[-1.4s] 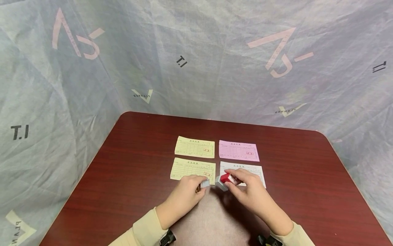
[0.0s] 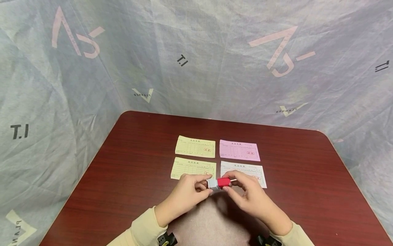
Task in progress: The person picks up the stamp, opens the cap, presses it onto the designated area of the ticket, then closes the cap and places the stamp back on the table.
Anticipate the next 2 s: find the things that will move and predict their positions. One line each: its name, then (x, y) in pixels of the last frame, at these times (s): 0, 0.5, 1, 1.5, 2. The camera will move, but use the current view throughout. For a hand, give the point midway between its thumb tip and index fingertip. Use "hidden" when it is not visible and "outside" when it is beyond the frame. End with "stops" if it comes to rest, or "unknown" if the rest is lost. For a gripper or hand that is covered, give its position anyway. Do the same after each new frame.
red and grey stamp: (220, 183) (220, 184) (220, 185) (222, 192) (225, 200)
left hand: (213, 184) (215, 190) (215, 192) (212, 194) (203, 195)
right hand: (223, 185) (223, 186) (222, 187) (224, 194) (226, 200)

